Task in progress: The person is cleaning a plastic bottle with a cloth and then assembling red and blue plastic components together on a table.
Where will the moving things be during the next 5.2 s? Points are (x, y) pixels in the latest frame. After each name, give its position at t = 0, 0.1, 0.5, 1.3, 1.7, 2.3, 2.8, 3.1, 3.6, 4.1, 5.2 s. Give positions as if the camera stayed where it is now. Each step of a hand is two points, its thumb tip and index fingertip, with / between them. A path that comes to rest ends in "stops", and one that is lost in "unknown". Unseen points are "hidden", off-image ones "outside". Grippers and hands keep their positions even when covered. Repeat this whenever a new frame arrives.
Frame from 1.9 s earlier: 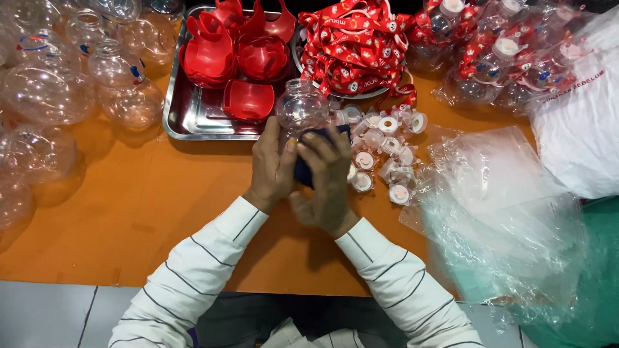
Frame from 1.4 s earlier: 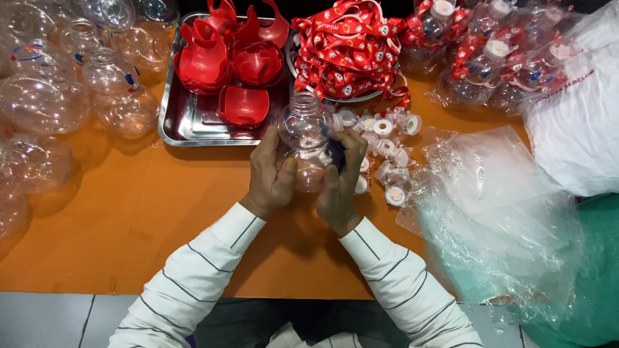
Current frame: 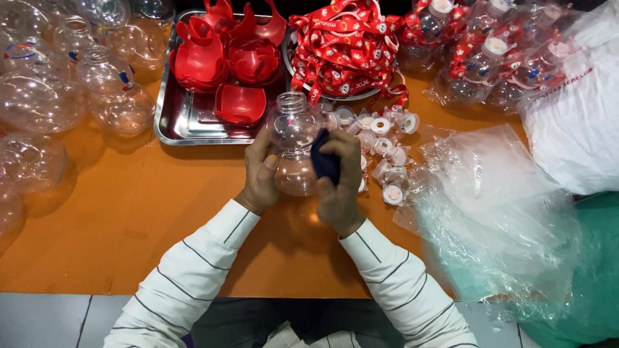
clear snowman-shaped plastic bottle: (296, 145) (304, 150) (301, 142) (287, 133) (278, 121) (283, 132) (276, 129) (274, 128) (285, 129) (288, 128) (308, 129)
dark blue cloth: (324, 157) (336, 152) (322, 160) (324, 140) (298, 149) (315, 146) (311, 148) (309, 145) (313, 148) (316, 138) (338, 145)
left hand: (274, 158)/(293, 128) (280, 161)/(302, 136) (287, 161)/(292, 141) (254, 128)/(283, 132) (245, 124)/(264, 114) (251, 125)/(265, 135) (245, 124)/(264, 126) (242, 121)/(259, 124) (249, 131)/(278, 118) (272, 141)/(278, 107) (306, 157)/(306, 122)
right hand: (325, 183)/(321, 153) (339, 165)/(327, 148) (313, 166)/(321, 155) (302, 179)/(329, 125) (256, 208)/(274, 161) (286, 194)/(328, 135) (292, 195)/(320, 136) (285, 199)/(319, 138) (271, 199)/(316, 142) (296, 189)/(313, 130) (329, 160)/(342, 121)

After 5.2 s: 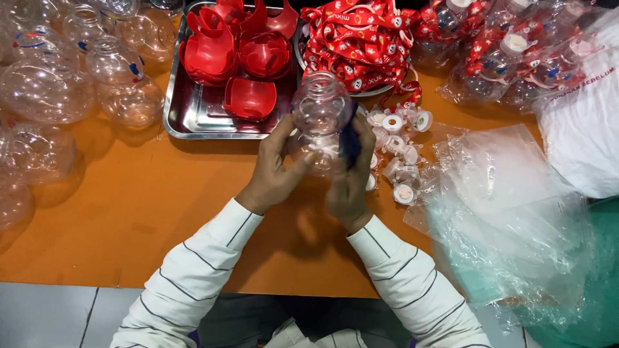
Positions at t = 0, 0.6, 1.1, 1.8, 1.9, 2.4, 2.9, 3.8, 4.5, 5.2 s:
clear snowman-shaped plastic bottle: (320, 126) (308, 129) (312, 128) (317, 128) (317, 126) (312, 124) (312, 124) (293, 130) (310, 148) (307, 148)
dark blue cloth: (350, 143) (322, 150) (339, 141) (326, 146) (320, 148) (332, 138) (311, 151) (319, 140) (328, 135) (318, 136)
left hand: (317, 154)/(318, 119) (304, 150)/(301, 120) (315, 151)/(304, 111) (320, 164)/(305, 118) (318, 158)/(300, 116) (327, 163)/(299, 113) (276, 123)/(291, 110) (269, 120)/(281, 122) (305, 146)/(303, 131) (289, 145)/(297, 132)
right hand: (341, 158)/(355, 118) (328, 172)/(315, 149) (336, 155)/(337, 131) (317, 164)/(310, 139) (310, 167)/(304, 140) (340, 158)/(330, 131) (294, 177)/(283, 147) (316, 170)/(323, 123) (319, 154)/(324, 112) (304, 170)/(297, 127)

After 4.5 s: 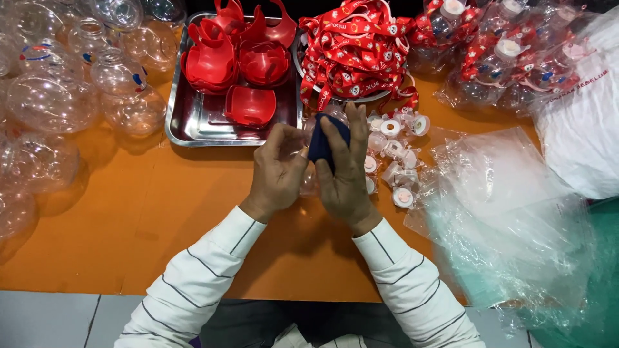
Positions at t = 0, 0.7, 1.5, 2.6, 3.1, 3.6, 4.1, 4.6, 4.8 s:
clear snowman-shaped plastic bottle: (309, 153) (307, 153) (309, 176) (311, 150) stops
dark blue cloth: (327, 140) (317, 141) (330, 145) (345, 136) (334, 131) (332, 131) (338, 137) stops
left hand: (305, 151)/(303, 137) (289, 151)/(297, 138) (295, 151)/(307, 162) (287, 138)/(301, 139) (283, 142)/(299, 141) (283, 142)/(298, 143) (280, 139)/(295, 142) stops
right hand: (319, 159)/(323, 118) (304, 175)/(297, 132) (311, 181)/(318, 132) (332, 138)/(333, 130) (327, 153)/(327, 132) (333, 147)/(328, 134) (337, 147)/(334, 146) (342, 144)/(336, 140) (334, 146)/(331, 139)

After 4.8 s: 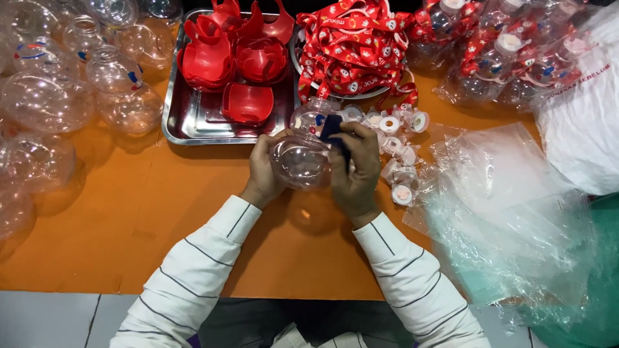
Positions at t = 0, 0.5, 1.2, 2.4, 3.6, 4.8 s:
clear snowman-shaped plastic bottle: (307, 148) (307, 149) (309, 157) (308, 187) (308, 157) (311, 169)
dark blue cloth: (335, 135) (333, 129) (326, 136) (329, 157) (329, 132) (333, 135)
left hand: (277, 136)/(294, 142) (283, 136)/(304, 144) (293, 151)/(307, 147) (305, 162)/(308, 169) (288, 149)/(302, 126) (284, 145)/(316, 130)
right hand: (334, 144)/(331, 138) (335, 143)/(330, 130) (312, 163)/(304, 141) (325, 194)/(318, 147) (325, 149)/(338, 118) (367, 158)/(329, 139)

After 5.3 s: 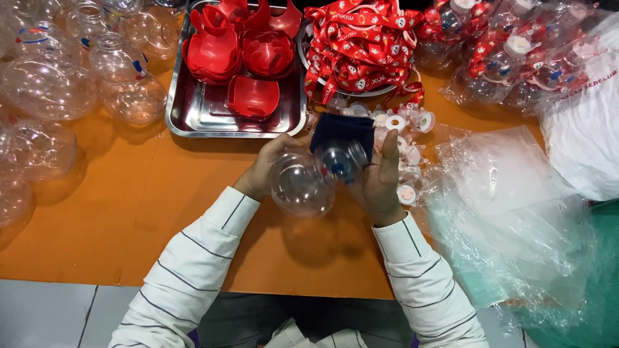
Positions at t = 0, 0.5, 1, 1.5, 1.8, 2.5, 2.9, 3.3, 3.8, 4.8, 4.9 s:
clear snowman-shaped plastic bottle: (315, 175) (315, 154) (312, 156) (301, 146) (314, 159) (314, 166) (315, 155) (317, 160) (314, 192) (293, 154) (296, 147)
dark blue cloth: (342, 135) (354, 120) (321, 136) (327, 145) (340, 121) (324, 126) (352, 120) (352, 131) (339, 159) (321, 132) (331, 131)
left hand: (305, 140)/(329, 139) (283, 131)/(314, 110) (296, 150)/(293, 105) (277, 136)/(292, 105) (289, 140)/(312, 104) (294, 138)/(312, 134) (291, 137)/(323, 113) (292, 143)/(324, 117) (314, 169)/(316, 169) (278, 128)/(297, 125) (275, 124)/(291, 129)
right hand: (398, 140)/(341, 116) (357, 155)/(354, 113) (297, 184)/(305, 134) (314, 184)/(334, 141) (356, 169)/(351, 132) (388, 136)/(332, 131) (362, 141)/(341, 141) (358, 143)/(353, 131) (369, 131)/(340, 143) (312, 181)/(314, 144) (315, 178)/(322, 143)

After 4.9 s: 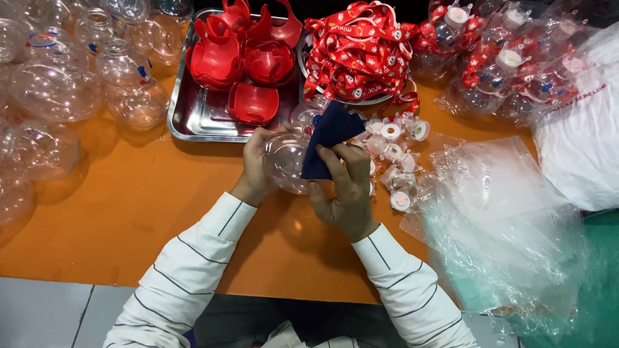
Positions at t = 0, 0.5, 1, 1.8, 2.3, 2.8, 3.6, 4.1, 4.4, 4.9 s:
clear snowman-shaped plastic bottle: (296, 152) (303, 151) (307, 162) (305, 171) (313, 185) (315, 157) (316, 170) (306, 159) (297, 153) (316, 147)
dark blue cloth: (330, 137) (343, 145) (340, 137) (330, 144) (330, 154) (357, 146) (357, 149) (338, 141) (316, 167) (312, 168)
left hand: (275, 130)/(291, 135) (287, 142)/(292, 146) (291, 142)/(310, 122) (294, 150)/(303, 121) (299, 177)/(319, 120) (284, 145)/(304, 115) (290, 151)/(317, 124) (279, 142)/(311, 126) (272, 137)/(301, 140) (298, 150)/(308, 144)
right hand: (314, 182)/(320, 148) (321, 175)/(334, 152) (339, 166)/(332, 143) (308, 179)/(308, 150) (343, 147)/(334, 165) (359, 151)/(361, 133) (367, 154)/(356, 146) (337, 162)/(335, 127) (316, 184)/(320, 153) (307, 179)/(309, 157)

